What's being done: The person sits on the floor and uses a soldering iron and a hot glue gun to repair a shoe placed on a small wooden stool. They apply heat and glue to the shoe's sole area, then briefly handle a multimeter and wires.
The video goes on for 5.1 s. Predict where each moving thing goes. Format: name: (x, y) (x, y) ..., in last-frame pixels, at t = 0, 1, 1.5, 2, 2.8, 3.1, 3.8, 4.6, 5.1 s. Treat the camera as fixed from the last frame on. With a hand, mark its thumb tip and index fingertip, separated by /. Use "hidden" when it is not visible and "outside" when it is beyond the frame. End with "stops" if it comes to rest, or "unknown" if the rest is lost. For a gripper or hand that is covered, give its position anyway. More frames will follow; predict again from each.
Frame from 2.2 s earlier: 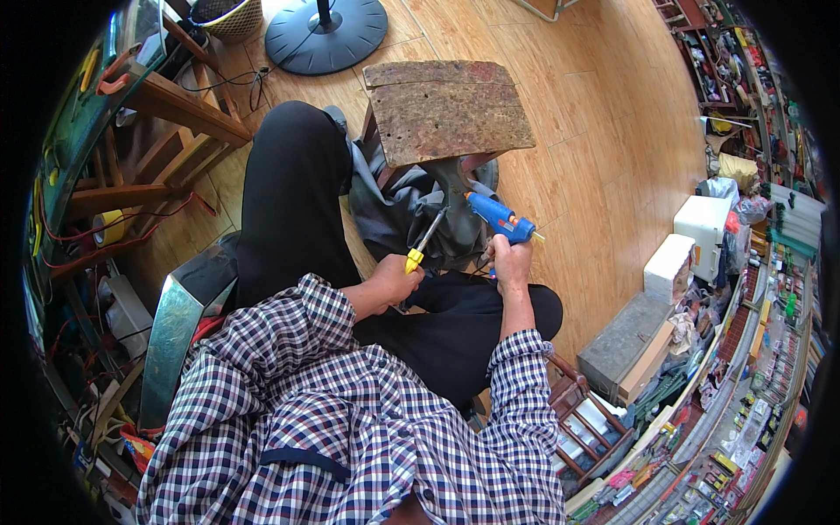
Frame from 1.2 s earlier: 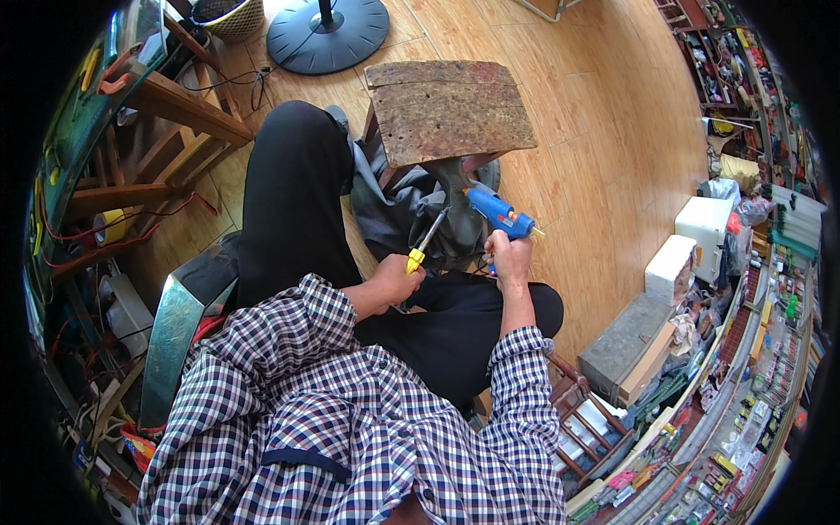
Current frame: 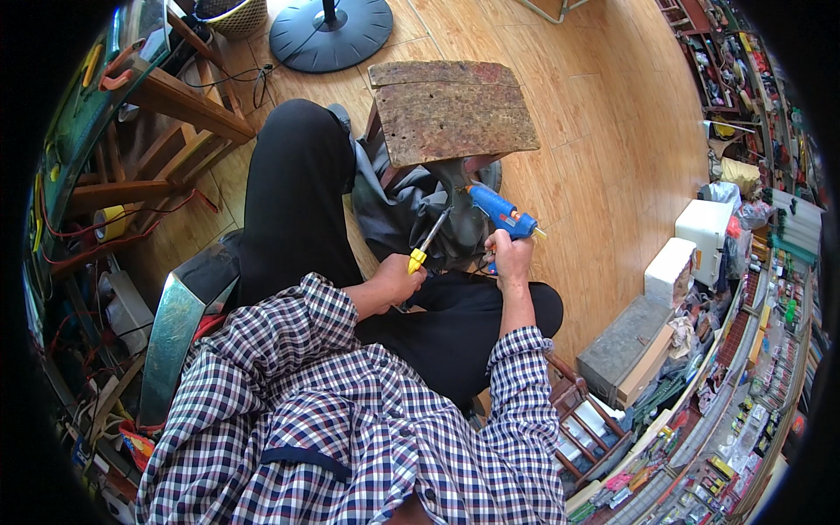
blue hot glue gun: (504, 214) (499, 213) (501, 213) (503, 217) (505, 224) (503, 222) (505, 221) (503, 223) (529, 229)
right hand: (496, 235)/(491, 237) (492, 234)/(489, 234) (494, 234)/(491, 234) (496, 236)/(492, 239) (498, 241)/(493, 243) (498, 239)/(492, 242) (499, 238)/(493, 239) (496, 239)/(490, 238) (518, 245)/(520, 226)

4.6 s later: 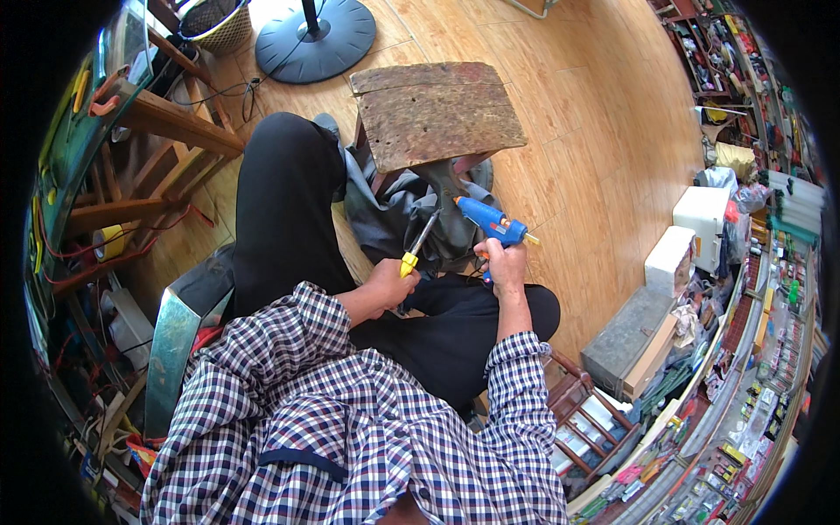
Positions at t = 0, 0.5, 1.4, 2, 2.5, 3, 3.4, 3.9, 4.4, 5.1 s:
blue hot glue gun: (496, 224) (522, 229) (536, 242) (500, 241) (490, 237) stops
right hand: (489, 241)/(483, 241) (512, 246)/(513, 226) (525, 262)/(524, 243) (493, 261)/(487, 249) (484, 257)/(477, 249) stops

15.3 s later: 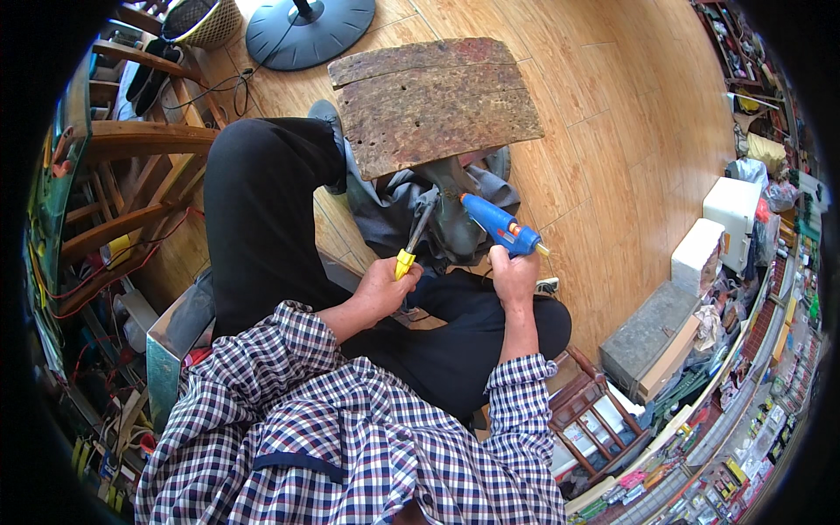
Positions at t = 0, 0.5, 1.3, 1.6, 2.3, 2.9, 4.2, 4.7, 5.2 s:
blue hot glue gun: (503, 227) (499, 221) (493, 225) (499, 229) (498, 230) (505, 229) (506, 226) (499, 221) (561, 238)
right hand: (497, 251)/(498, 246) (494, 246)/(497, 239) (491, 249)/(493, 245) (495, 254)/(497, 249) (495, 253)/(496, 250) (499, 253)/(502, 249) (499, 248)/(499, 248) (495, 243)/(496, 239) (549, 256)/(552, 234)

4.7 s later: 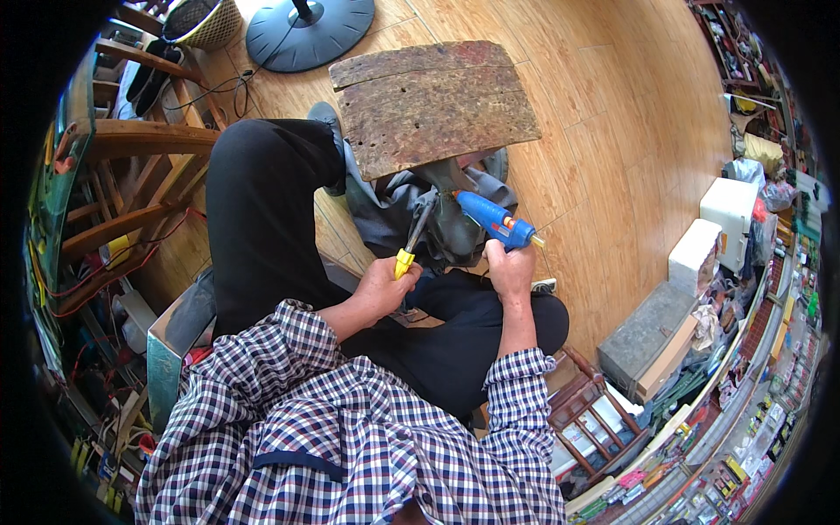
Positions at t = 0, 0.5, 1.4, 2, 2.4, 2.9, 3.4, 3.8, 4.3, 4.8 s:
yellow-handled soldering iron: (408, 251) (400, 251) (363, 245) (432, 249) (573, 212) (563, 210) (514, 205) (548, 194) (545, 197) (535, 202)
blue hot glue gun: (497, 222) (559, 239) (565, 286) (578, 279) (587, 252) (586, 260) (556, 268) (571, 263) (564, 261) (540, 256)
left hand: (418, 273)/(416, 279) (414, 269)/(414, 275) (388, 265)/(390, 262) (456, 263)/(456, 267) (587, 242)/(579, 239) (571, 236)/(566, 231) (526, 239)/(526, 234) (561, 222)/(554, 221) (557, 221)/(548, 222) (550, 227)/(544, 232)
right hand: (493, 244)/(495, 240) (548, 257)/(550, 235) (558, 287)/(557, 284) (566, 284)/(569, 275) (573, 265)/(570, 256) (579, 273)/(578, 264) (551, 263)/(548, 266) (566, 273)/(565, 262) (552, 259)/(553, 260) (529, 255)/(531, 260)

